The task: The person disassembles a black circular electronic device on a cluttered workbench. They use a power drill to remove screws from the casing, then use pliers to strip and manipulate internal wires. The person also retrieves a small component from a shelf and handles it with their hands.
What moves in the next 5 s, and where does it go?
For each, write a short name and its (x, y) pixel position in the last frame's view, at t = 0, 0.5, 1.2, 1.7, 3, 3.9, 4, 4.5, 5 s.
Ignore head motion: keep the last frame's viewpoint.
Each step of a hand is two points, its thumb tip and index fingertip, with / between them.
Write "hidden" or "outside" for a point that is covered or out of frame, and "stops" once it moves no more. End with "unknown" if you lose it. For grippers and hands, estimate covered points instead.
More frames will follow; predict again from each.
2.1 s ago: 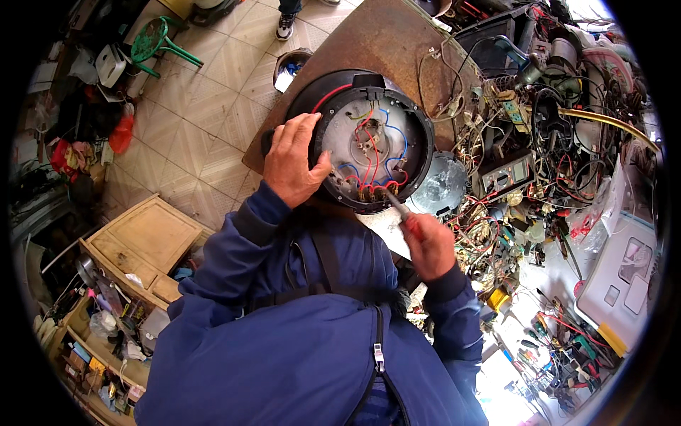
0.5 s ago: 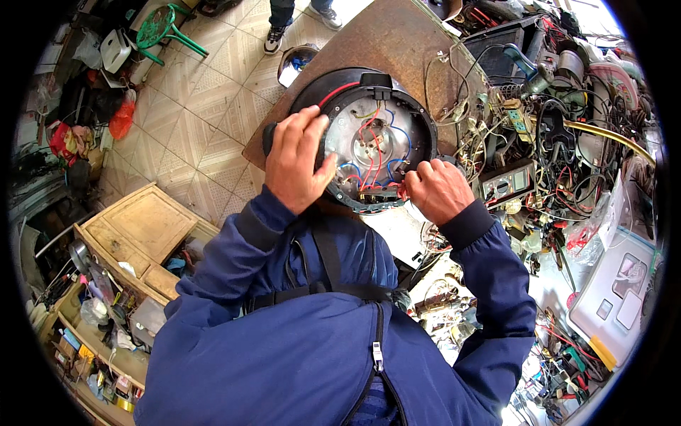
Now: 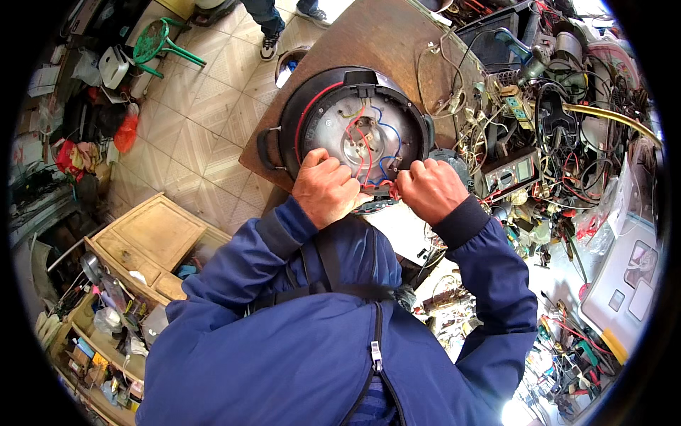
black round electric cooker: (356, 136) (356, 137) (351, 136) (352, 135) (349, 136) (363, 141) (366, 142) (370, 148) (370, 150)
red-handled pliers: (389, 191) (389, 189) (380, 196) (378, 194) (373, 193) (422, 226) (418, 226) (392, 193) (399, 204)
left hand: (363, 198)/(345, 194) (355, 206)/(342, 191) (357, 208)/(342, 194) (363, 196)/(348, 194) (359, 200)/(347, 193) (339, 215)/(334, 190) (338, 214)/(335, 189) (331, 200)/(341, 185) (334, 202)/(348, 188)
right hand: (404, 183)/(414, 182) (414, 194)/(418, 190) (399, 202)/(409, 203) (395, 197)/(407, 203) (386, 200)/(397, 205) (413, 232)/(409, 234) (409, 230)/(405, 232) (385, 198)/(387, 195) (374, 216)/(379, 214)

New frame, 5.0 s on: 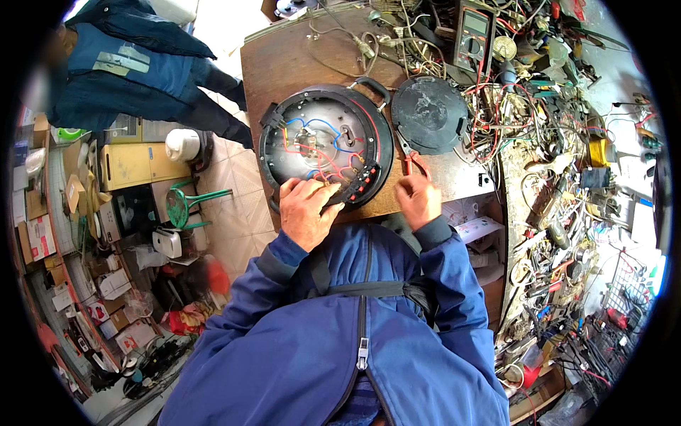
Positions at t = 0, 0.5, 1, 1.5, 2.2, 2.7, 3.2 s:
left hand: (339, 205)/(337, 187) (337, 205)/(336, 188) (336, 207)/(337, 184) (337, 204)/(335, 184) (338, 206)/(335, 189) (326, 207)/(323, 188) (313, 205)/(307, 186)
right hand: (397, 188)/(402, 182) (358, 206)/(366, 197) (354, 207)/(359, 197) (353, 206)/(358, 203) (384, 206)/(386, 201) (471, 199)/(470, 195) (516, 199)/(515, 199)

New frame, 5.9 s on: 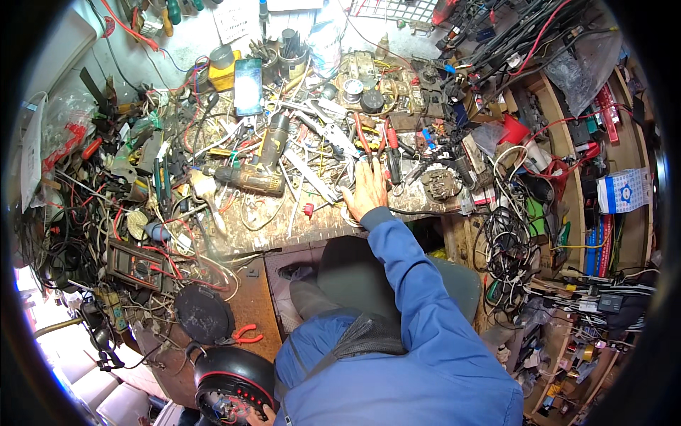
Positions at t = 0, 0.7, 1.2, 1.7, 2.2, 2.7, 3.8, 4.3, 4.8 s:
black round electric cooker: hidden hidden (238, 386) (231, 379) (220, 370) (244, 387) stops
cordless power drill: (255, 173) (255, 173) (255, 173) (255, 173) (255, 173) (255, 173) (316, 183) (248, 190) (251, 193)
right hand: (343, 189)/(361, 163) (349, 188)/(362, 164) (388, 167)/(398, 162) (398, 166)/(410, 164) (230, 56)/(244, 47) (193, 7)/outside (322, 202)/(324, 175) (244, 206)/(258, 181) (250, 133)/(250, 129)

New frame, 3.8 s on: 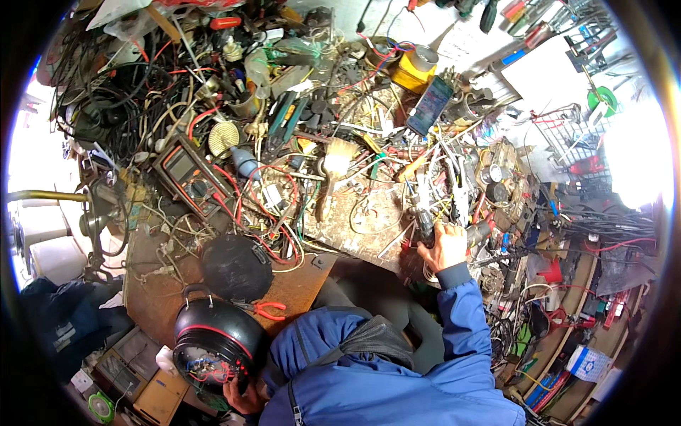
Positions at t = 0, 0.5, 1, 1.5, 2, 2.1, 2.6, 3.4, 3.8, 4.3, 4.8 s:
black round electric cooker: (219, 343) (218, 343) (220, 342) (217, 344) (215, 351) (214, 353) (214, 362) (213, 364) (213, 362) (214, 358) (213, 356)
cordless power drill: (432, 232) (374, 196) stops
black-handled screwdriver: hidden hidden hidden hidden (281, 323) (264, 385) outside (232, 418) (218, 408) (254, 374) (251, 360)
left hand: (248, 382)/(234, 377) (244, 380)/(232, 377) (247, 382)/(236, 375) (254, 381)/(241, 375) (255, 377)/(243, 372) (256, 377)/(242, 371) (254, 370)/(240, 368) (257, 371)/(240, 370) (258, 369)/(243, 369) stops
right hand: (419, 245)/(436, 227) (355, 203)/(380, 190) (392, 138)/(394, 134) (405, 82)/(397, 73) (308, 297)/(293, 285) (289, 362)/(276, 354) (282, 404)/(269, 408) (246, 404)/(237, 401) (230, 399)/(226, 393) (262, 366)/(265, 361) (254, 351)/(258, 345)

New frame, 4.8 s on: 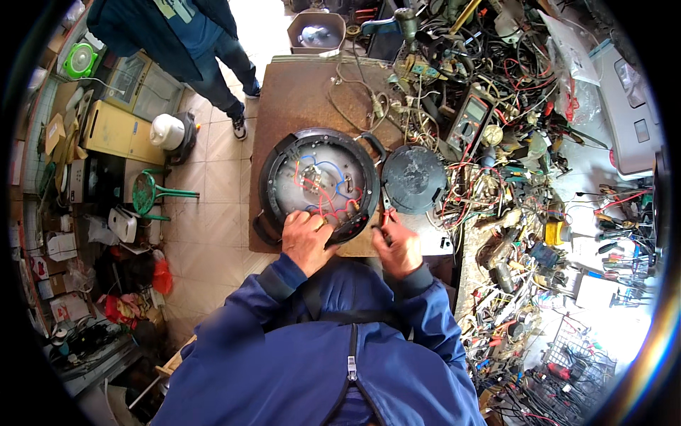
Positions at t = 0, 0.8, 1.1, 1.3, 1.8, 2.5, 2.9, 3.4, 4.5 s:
black round electric cooker: (319, 186) (327, 190) (326, 187) (324, 189) (333, 197) (324, 195) (320, 185) (360, 229) hidden
black-handled screwdriver: (383, 232) (454, 260) (446, 217) (440, 215) (440, 215) hidden hidden hidden hidden
green office chair: (394, 291) (394, 291) (394, 291) (394, 291) (359, 336) (348, 339) (361, 340) (393, 325) (407, 379)
left hand: (335, 246)/(334, 228) (327, 241)/(324, 230) (309, 236)/(306, 224) (303, 234)/(300, 222) (316, 225)/(321, 212) (319, 204)/(324, 188) (315, 184)/(319, 168) (343, 225)/(353, 213) (431, 380)/(436, 378)
right hand: (374, 230)/(381, 231) (447, 251)/(446, 253) (439, 240)/(450, 231) (428, 279)/(431, 278) (353, 379)/(365, 389) (327, 383)/(329, 383) (329, 364)/(332, 362) (384, 325)/(384, 325) outside

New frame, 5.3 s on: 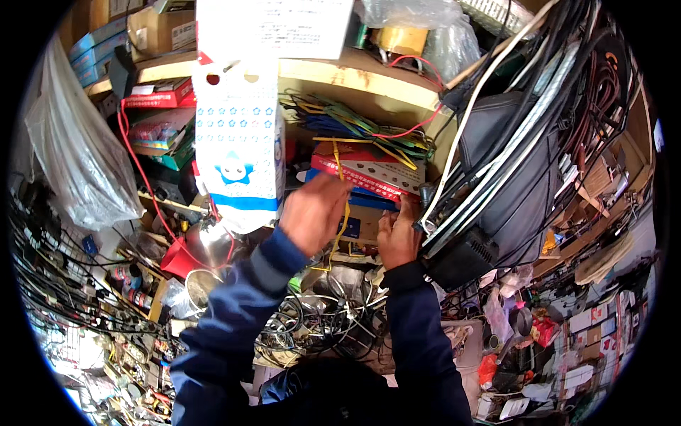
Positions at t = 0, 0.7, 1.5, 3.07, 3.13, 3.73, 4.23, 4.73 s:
flat red cardboard box: (367, 170) (366, 172) (359, 157) (356, 168) (332, 179) hidden hidden hidden
small white component: hidden hidden hidden (309, 307) (295, 329) outside outside hidden
left hand: (340, 199)/(346, 187) (344, 176)/(348, 171) (340, 185)/(344, 181) (302, 301)/(303, 296) (289, 325)/(291, 319) outside outside unknown
right hand: (387, 214)/(400, 194) (392, 181)/(395, 181) (394, 169)/(395, 153) (343, 171)/(349, 175) (331, 186)/(337, 189) outside outside unknown

